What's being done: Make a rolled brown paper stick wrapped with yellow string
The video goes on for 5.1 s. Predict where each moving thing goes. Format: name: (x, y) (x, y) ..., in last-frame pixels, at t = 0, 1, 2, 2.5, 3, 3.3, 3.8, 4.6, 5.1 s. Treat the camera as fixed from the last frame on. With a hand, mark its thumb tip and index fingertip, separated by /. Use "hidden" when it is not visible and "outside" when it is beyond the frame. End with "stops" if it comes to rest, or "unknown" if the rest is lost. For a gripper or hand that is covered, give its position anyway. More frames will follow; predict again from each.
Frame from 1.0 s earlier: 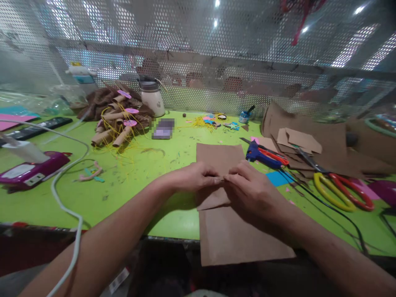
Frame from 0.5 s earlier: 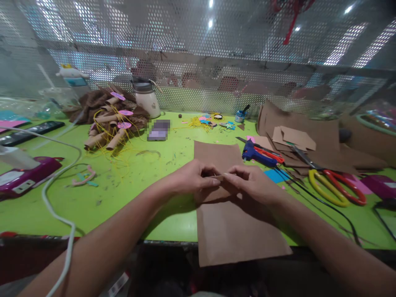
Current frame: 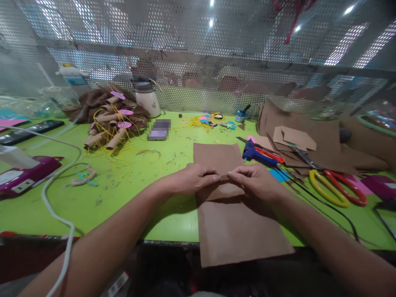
small pleated brown paper: (222, 189) (223, 188) (223, 189) (224, 188) (224, 187) (237, 194) (244, 160) (225, 191) (224, 191)
large flat brown paper sheet: (231, 211) (231, 211) (237, 211) (236, 214) (236, 214) (236, 214) (240, 211) stops
right hand: (229, 175)/(234, 186) (226, 181)/(230, 190) (231, 181)/(241, 193) (229, 180)/(231, 189) (235, 171)/(227, 177) (239, 188)/(223, 172) (247, 163)/(238, 159) (227, 183)/(224, 184) (228, 185)/(228, 186)

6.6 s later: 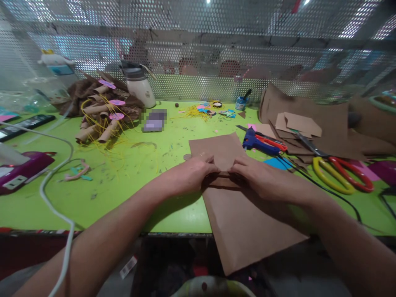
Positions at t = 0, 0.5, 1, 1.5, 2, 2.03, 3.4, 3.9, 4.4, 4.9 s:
small pleated brown paper: (223, 180) (226, 186) (222, 181) (211, 182) (216, 177) (216, 177) (224, 172) (226, 170) (233, 164) (239, 173)
left hand: (208, 177)/(218, 181) (213, 178)/(214, 184) (213, 174)/(221, 173) (217, 169)/(210, 182) (221, 171)/(223, 179) (221, 172)/(224, 179) (223, 171)/(225, 177) (216, 168)/(209, 176) (221, 166)/(215, 175) (231, 177)/(234, 190)
right hand: (244, 182)/(233, 182) (247, 177)/(236, 180) (233, 177)/(229, 179) (227, 176)/(219, 173) (228, 174)/(217, 164) (228, 174)/(218, 162) (231, 168)/(229, 172) (236, 161)/(238, 170) (250, 151)/(236, 148) (242, 174)/(235, 168)

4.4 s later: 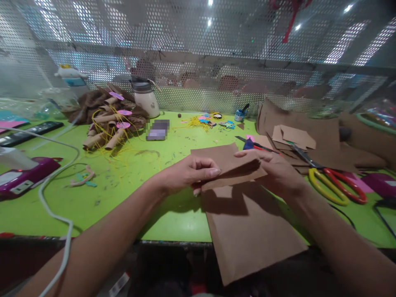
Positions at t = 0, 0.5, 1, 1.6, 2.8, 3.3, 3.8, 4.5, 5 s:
small pleated brown paper: (234, 173) (239, 181) (228, 179) (220, 186) stops
left hand: (223, 175)/(217, 183) (232, 185)/(235, 198) (223, 176)/(224, 177) (218, 178)/(216, 181) (218, 180)/(218, 183) unknown
right hand: (249, 161)/(236, 159) (243, 183)/(236, 177) (226, 184)/(220, 184) (226, 182)/(223, 182) (229, 183)/(228, 184) (230, 184)/(230, 187) (236, 187)/(234, 189) (237, 189)/(234, 191) (232, 189)/(234, 192)

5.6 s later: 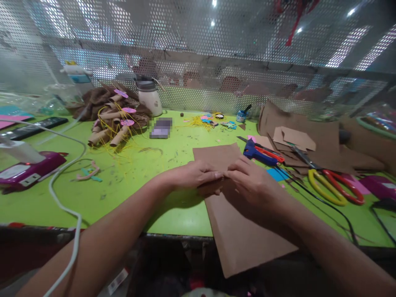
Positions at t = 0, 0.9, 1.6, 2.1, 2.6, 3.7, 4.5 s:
small pleated brown paper: (220, 182) (224, 176) (225, 166) (220, 176) (224, 169) (226, 170) (229, 167)
large flat brown paper sheet: (238, 209) (238, 209) (241, 205) (240, 209) (240, 209) (240, 209) (247, 207)
left hand: (226, 177)/(224, 192) (228, 175)/(224, 178) (222, 166)/(225, 170) (224, 166)/(228, 182) unknown
right hand: (233, 180)/(224, 182) (232, 169)/(229, 164) (243, 165)/(236, 145) (232, 174)/(231, 172) (231, 170)/(230, 172) (230, 171)/(228, 160) (249, 160)/(234, 151)

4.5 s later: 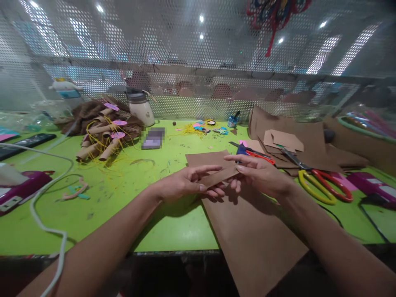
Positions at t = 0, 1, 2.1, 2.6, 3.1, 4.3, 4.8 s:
small pleated brown paper: (220, 176) (222, 176) (219, 194) (220, 192) stops
left hand: (212, 190)/(223, 167) (220, 180)/(220, 164) (220, 191)/(217, 192) (215, 190)/(215, 194) (209, 193)/(209, 199) stops
right hand: (238, 167)/(224, 158) (223, 176)/(219, 177) (223, 192)/(223, 195) (228, 192)/(230, 196) (237, 195)/(232, 198) (242, 197)/(235, 198) (246, 199)/(231, 199)

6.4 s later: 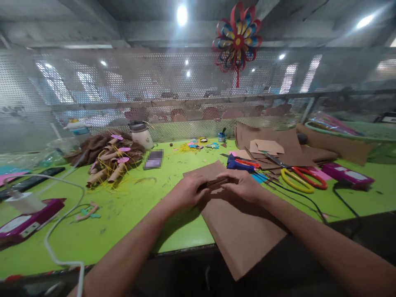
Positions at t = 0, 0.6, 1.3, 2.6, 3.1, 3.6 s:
small pleated brown paper: (215, 182) (216, 175) (196, 178) (202, 178) stops
large flat brown paper sheet: (232, 214) (232, 214) (219, 211) (219, 206) stops
left hand: (209, 190)/(215, 186) (217, 184)/(221, 185) (201, 173)/(202, 171) (206, 173)/(207, 169) (206, 174)/(207, 170) (207, 174)/(211, 171)
right hand: (223, 185)/(215, 182) (220, 178)/(214, 172) (207, 186)/(201, 187) (208, 176)/(209, 180) (208, 174)/(209, 181) (210, 170)/(211, 172)

